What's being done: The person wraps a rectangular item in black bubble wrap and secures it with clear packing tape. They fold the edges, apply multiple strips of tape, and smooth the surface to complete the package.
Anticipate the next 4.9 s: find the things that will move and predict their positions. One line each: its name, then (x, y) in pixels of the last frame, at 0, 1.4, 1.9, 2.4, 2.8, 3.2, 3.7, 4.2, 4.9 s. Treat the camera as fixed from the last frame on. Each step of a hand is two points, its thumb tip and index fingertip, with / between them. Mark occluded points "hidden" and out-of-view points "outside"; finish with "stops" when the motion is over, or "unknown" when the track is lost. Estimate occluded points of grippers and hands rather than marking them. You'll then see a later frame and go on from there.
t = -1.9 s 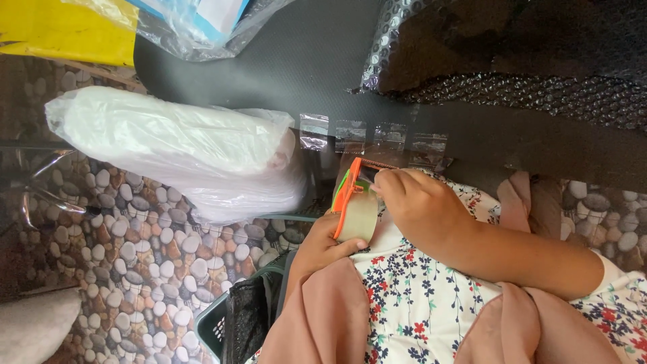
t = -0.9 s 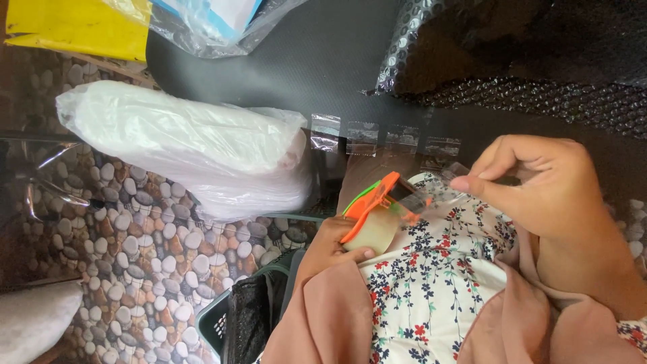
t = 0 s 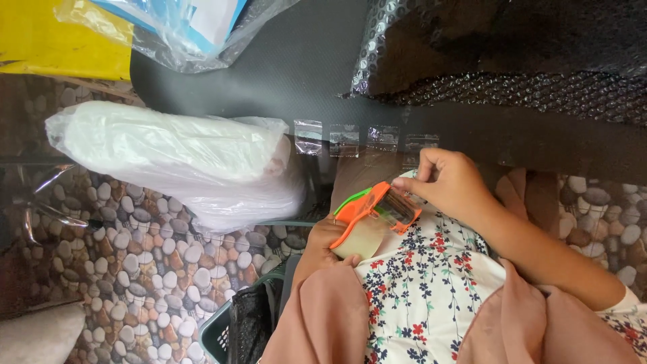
orange tape dispenser with clear tape roll: (370, 220) (343, 203) (346, 203) (362, 213) (362, 212) (362, 214) (334, 209) (317, 202) (230, 4)
clear tape strip: (406, 184) (464, 149) stops
clear tape strip: hidden hidden hidden (393, 177) (398, 163) (387, 178) (492, 167) (495, 160) (508, 152)
left hand: (362, 256)/(353, 255) (346, 240)/(354, 229) (345, 235)/(348, 236) (360, 254)/(349, 250) (359, 246)/(334, 248) (359, 252)/(341, 252) (329, 240)/(332, 234) (317, 225)/(313, 200) (260, 28)/(233, 31)
right hand: (401, 183)/(423, 185) (352, 184)/(351, 163) (353, 195)/(361, 198) (398, 175)/(412, 176) (406, 162)/(433, 157) (381, 171)/(402, 172) (495, 167)/(507, 162) (483, 160)/(516, 151) outside

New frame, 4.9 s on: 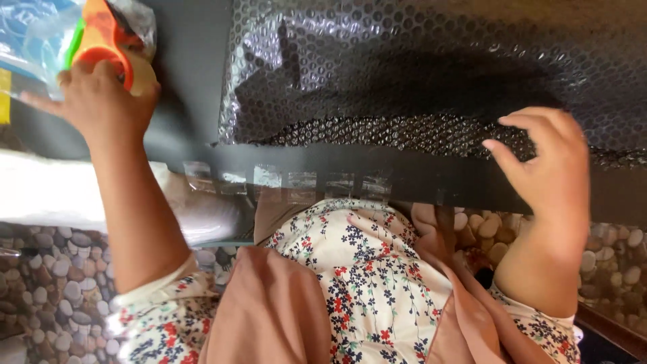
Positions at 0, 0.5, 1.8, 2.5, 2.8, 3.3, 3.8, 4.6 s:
rectangular package in black bubble wrap: (445, 66) (452, 36) (401, 41) (399, 30) (405, 22) (401, 23) (366, 15) (366, 17)
clear tape strip: (199, 176) (199, 176) (199, 176) (199, 176) (199, 176) (199, 176) (199, 176) (201, 189)
left hand: (145, 72)/(119, 75) (282, 25)/outside (366, 123)/(359, 84) (353, 66)/(360, 70) (379, 55)/(362, 47) (372, 48)/(357, 48) (160, 189)/(159, 186) (203, 196)/(204, 201)

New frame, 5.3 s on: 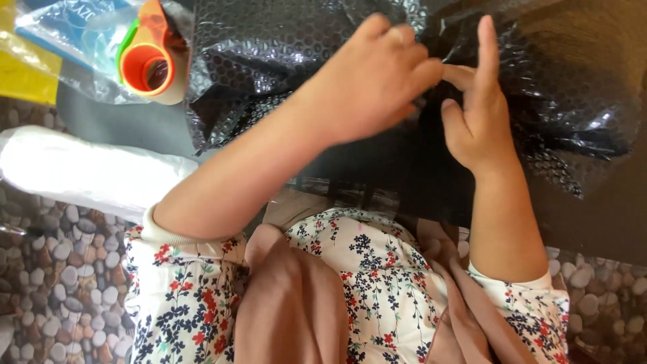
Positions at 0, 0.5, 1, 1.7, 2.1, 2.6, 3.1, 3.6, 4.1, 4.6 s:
rectangular package in black bubble wrap: (425, 45) (423, 44) (410, 40) (435, 36) (431, 39) (421, 49) (423, 47) (430, 35) (424, 29) (414, 25)
clear tape strip: (430, 86) (410, 72) (392, 73) (435, 70) (463, 68) stops
left hand: (406, 106)/(418, 78) (400, 77)/(405, 36) (241, 17)/outside (276, 86)/(253, 40) (254, 91)/(249, 51) (274, 155)/(248, 145) (267, 152)/(273, 155) (306, 158)/(315, 129) (295, 123)/(284, 109) (284, 87)/(277, 83)
right hand: (451, 102)/(488, 27) (411, 96)/(429, 59) (385, 84)/(403, 49) (435, 85)/(444, 47) (352, 140)/(343, 120) (308, 131)/(293, 119) (326, 149)/(314, 146) (320, 165)/(329, 172) (287, 83)/(288, 90) (289, 89)/(275, 83)

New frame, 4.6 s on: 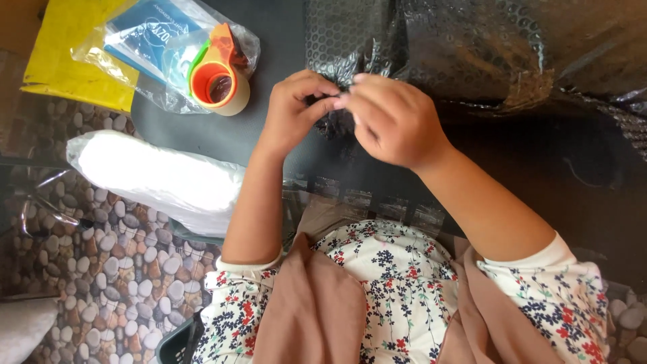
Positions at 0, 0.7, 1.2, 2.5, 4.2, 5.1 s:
rectangular package in black bubble wrap: (485, 49) (454, 59) (450, 63) (510, 19) (537, 8) (471, 21)
clear tape strip: (295, 187) (295, 187) (294, 188) (355, 82) hidden hidden
left hand: (346, 102)/(340, 98) (257, 184)/(253, 180) (281, 192)/(281, 194) (357, 112)/(348, 51) (355, 116)/(341, 66) (515, 169)/(551, 160)
right hand: (356, 105)/(343, 99) (375, 125)/(348, 99) (385, 128)/(350, 94) (391, 128)/(367, 79) unknown

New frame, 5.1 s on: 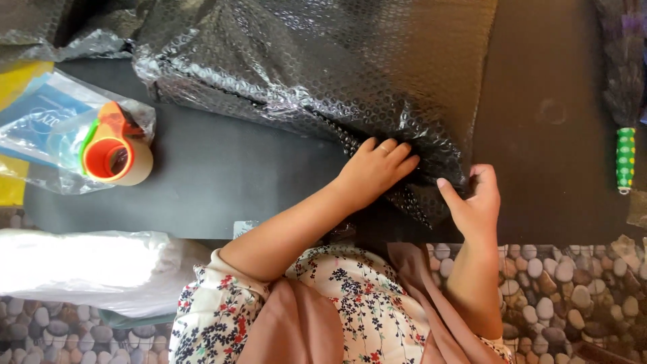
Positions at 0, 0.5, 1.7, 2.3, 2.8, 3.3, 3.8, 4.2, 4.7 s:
rectangular package in black bubble wrap: (323, 66) (319, 67) (321, 67) (315, 52) (318, 57) (341, 75) (373, 90) (369, 91) (350, 87)
clear tape strip: (246, 231) (246, 231) (246, 231) (246, 231) (246, 231) (246, 231) (246, 231) (246, 233) (288, 232)
left hand: (398, 171)/(415, 157) (401, 175)/(416, 163) (437, 189)/(430, 192) (449, 151)/(456, 147) (453, 143)/(464, 117) (216, 203)/(213, 205) (244, 253)/(244, 252) (238, 252)/(237, 256) (282, 249)/(274, 248)
right hand: (443, 182)/(467, 177) (455, 185)/(466, 180) (419, 185)/(417, 150) (440, 165)/(465, 155) (449, 147)/(459, 142) (448, 153)/(456, 134) (457, 158)/(469, 134) (454, 159)/(465, 134) (452, 162)/(460, 136)

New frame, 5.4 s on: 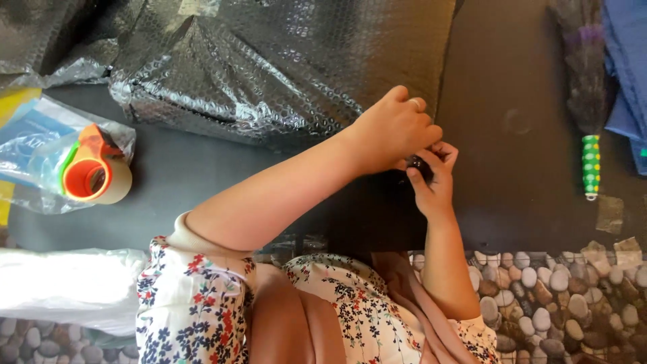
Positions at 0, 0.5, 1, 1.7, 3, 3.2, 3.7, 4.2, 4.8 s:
rectangular package in black bubble wrap: (293, 61) (296, 59) (295, 57) (297, 57) (301, 68) (309, 66) (397, 90) (429, 92) (412, 87)
clear tape strip: (417, 157) (417, 147) (405, 146) (395, 141) (395, 141) (395, 141) hidden hidden hidden
left hand: (396, 166)/(423, 139) (400, 157)/(467, 107) (393, 167)/(410, 123) (226, 241)/(219, 208) (288, 221)/(289, 191) (330, 222)/(323, 175) (324, 238)/(289, 169) (284, 179)/(244, 138) (238, 133)/(214, 106)
right hand: (410, 168)/(414, 152) (410, 172)/(416, 148) (409, 170)/(415, 147) (422, 34)/outside outside outside/(435, 3) (504, 145)/(511, 160) (311, 175)/(323, 162) (576, 118)/(608, 111)

